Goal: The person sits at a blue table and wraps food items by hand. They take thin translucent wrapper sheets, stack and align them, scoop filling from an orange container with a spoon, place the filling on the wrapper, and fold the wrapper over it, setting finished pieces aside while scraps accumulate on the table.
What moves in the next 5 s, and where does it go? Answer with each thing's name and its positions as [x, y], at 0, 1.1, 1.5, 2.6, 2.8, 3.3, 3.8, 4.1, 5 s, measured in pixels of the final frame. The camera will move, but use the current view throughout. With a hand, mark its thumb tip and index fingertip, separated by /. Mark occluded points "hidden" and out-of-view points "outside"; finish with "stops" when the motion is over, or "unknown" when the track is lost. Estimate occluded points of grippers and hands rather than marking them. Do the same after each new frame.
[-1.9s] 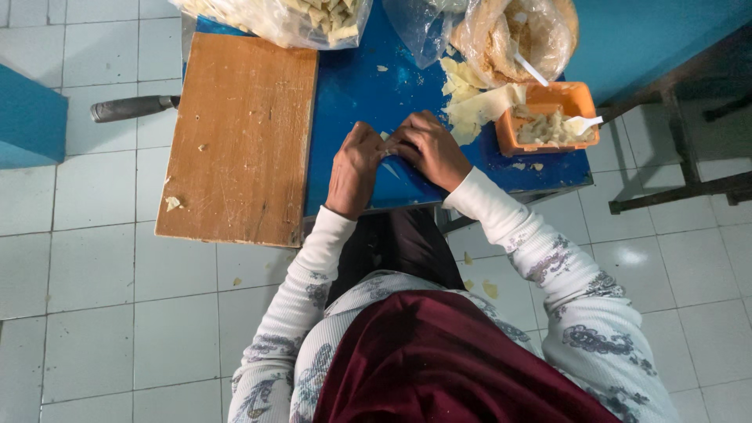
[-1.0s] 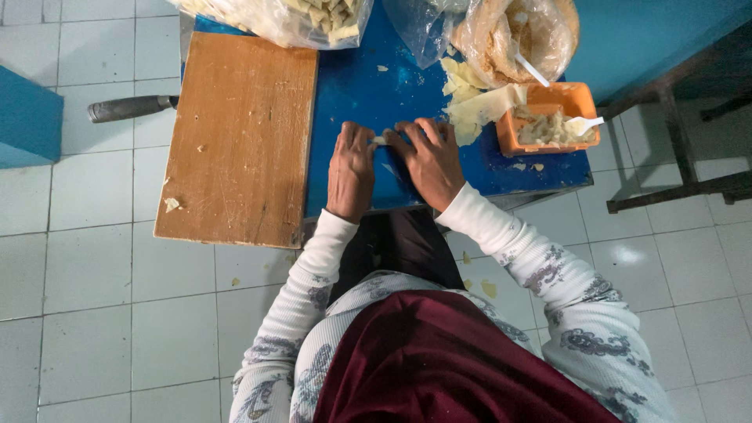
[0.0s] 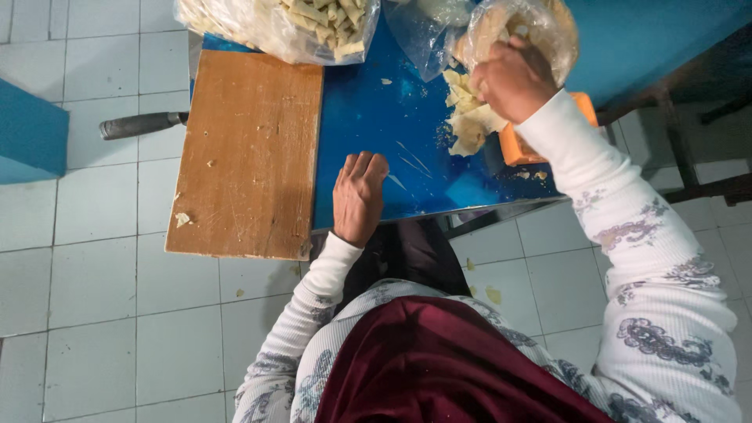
torn pale wrapper sheet: [482, 115] [394, 118] [401, 156] [396, 163] [402, 158] [404, 159] [407, 157] [404, 160] [390, 170]
left hand: [380, 173]/[380, 171] [383, 122]/[376, 120] [394, 175]/[410, 153] [388, 195]/[395, 175] [397, 195]/[397, 175] [416, 184]/[406, 146] [418, 191]/[409, 150] [422, 190]/[415, 152] [372, 172]/[370, 146]
right hand: [479, 88]/[478, 91] [416, 114]/[415, 83] [425, 105]/[411, 89] [394, 130]/[398, 129] [413, 120]/[414, 118] [405, 134]/[406, 123] [429, 127]/[423, 117] [428, 152]/[428, 146] [418, 169]/[400, 141]

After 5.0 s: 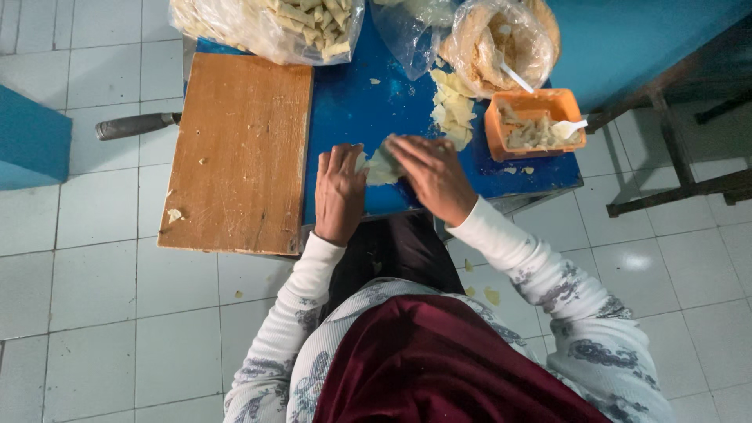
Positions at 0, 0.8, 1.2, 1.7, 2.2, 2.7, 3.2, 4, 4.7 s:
left hand: [364, 170]/[361, 145] [357, 152]/[359, 146] [424, 129]/[436, 101] [393, 192]/[393, 177] [387, 190]/[391, 179] [387, 195]/[387, 167] [400, 202]/[393, 171] [400, 201]/[392, 170] [377, 183]/[361, 173]
right hand: [409, 168]/[391, 140] [381, 199]/[384, 153] [391, 200]/[376, 176] [526, 167]/[527, 141] [515, 162]/[522, 148] [433, 164]/[403, 147] [427, 148]/[394, 130] [504, 83]/[484, 71] [535, 79]/[536, 79]

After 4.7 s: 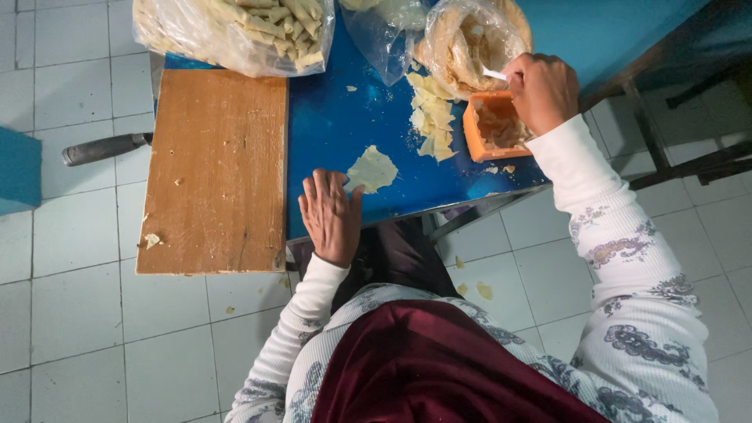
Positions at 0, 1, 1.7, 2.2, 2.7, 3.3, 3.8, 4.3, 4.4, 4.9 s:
white plastic spoon: [495, 74] [396, 156] [388, 167] [390, 164] [493, 67] [486, 71] stops
left hand: [361, 189]/[344, 181] [355, 183]/[347, 182] [360, 184]/[347, 172] [360, 186]/[349, 173] [371, 195]/[360, 171] [368, 188]/[365, 172] [368, 187]/[368, 175] [375, 193]/[365, 168] [373, 195]/[364, 173] [361, 161]/[359, 163]
right hand: [511, 76]/[512, 77] [424, 152]/[419, 150] [413, 159]/[412, 159] [415, 158]/[414, 157] [524, 80]/[520, 69] [407, 188]/[401, 172] [394, 185]/[394, 156] [389, 183]/[384, 170] [389, 179]/[385, 170] [381, 169]/[375, 158]

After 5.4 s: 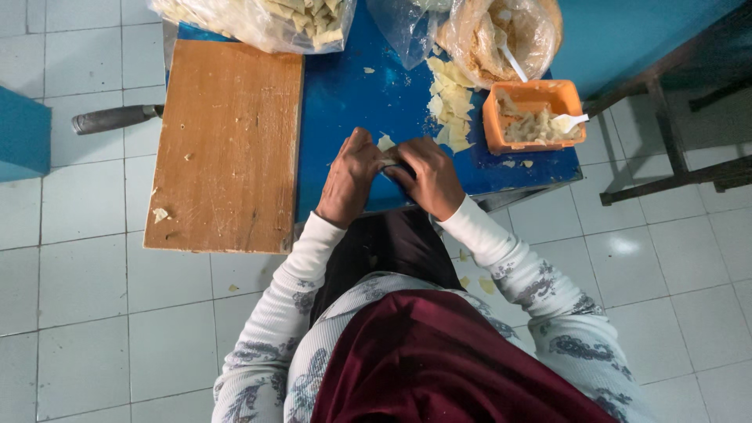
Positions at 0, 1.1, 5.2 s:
left hand: [382, 163]/[379, 160] [375, 157]/[375, 138] [366, 155]/[359, 134]
right hand: [391, 166]/[395, 156] [398, 149]/[397, 140] outside

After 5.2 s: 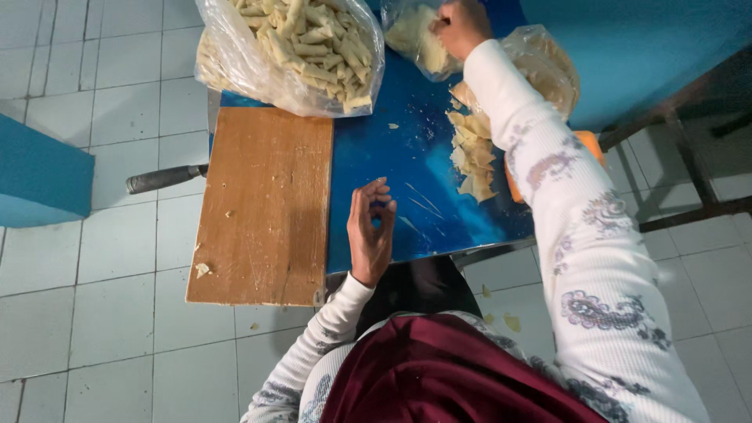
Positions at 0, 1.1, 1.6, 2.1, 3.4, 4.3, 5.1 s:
stack of pale yellow wrappers: [432, 47] [375, 206] [372, 213] [382, 208] [378, 206] stops
square translucent wrapper sheet: hidden [419, 152] [393, 171] [399, 167] stops
square translucent wrapper sheet: hidden hidden hidden [388, 198] [402, 171] stops
square translucent wrapper sheet: hidden hidden hidden hidden [384, 203] [403, 178] [404, 177]
left hand: [391, 202]/[384, 182] [368, 207]/[371, 200] [368, 212]/[367, 215] [383, 206]/[382, 203] [369, 212]/[381, 206] [360, 212]/[366, 215] [355, 213]/[371, 209]
right hand: [416, 12]/[432, 6] [429, 149]/[425, 143] [405, 173]/[398, 149] [404, 203]/[403, 201] [397, 218]/[397, 205] [411, 198]/[406, 190] [438, 155]/[436, 156]

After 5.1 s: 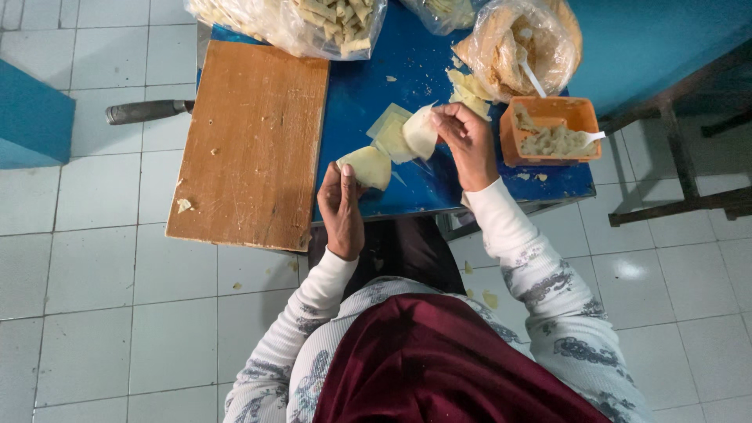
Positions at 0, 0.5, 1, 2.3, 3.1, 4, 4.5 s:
stack of pale yellow wrappers: [367, 167] [358, 165] [367, 162] [355, 169] [375, 176] [365, 173] [403, 175]
square translucent wrapper sheet: [421, 132] [401, 146] stops
square translucent wrapper sheet: hidden hidden [373, 158] [401, 152] stops
square translucent wrapper sheet: hidden hidden hidden hidden [380, 165] [405, 163] [404, 157]
left hand: [345, 167]/[361, 165] [335, 168]/[354, 169] [364, 168]/[369, 169] [334, 170]/[339, 178] [361, 173]/[372, 179] [362, 173]/[349, 187] [394, 179]/[378, 170]
right hand: [434, 116]/[432, 117] [408, 170]/[399, 158] [381, 174]/[386, 160] [411, 165]/[403, 157] [392, 172]/[396, 166] [409, 190]/[400, 172] [424, 172]/[429, 164]

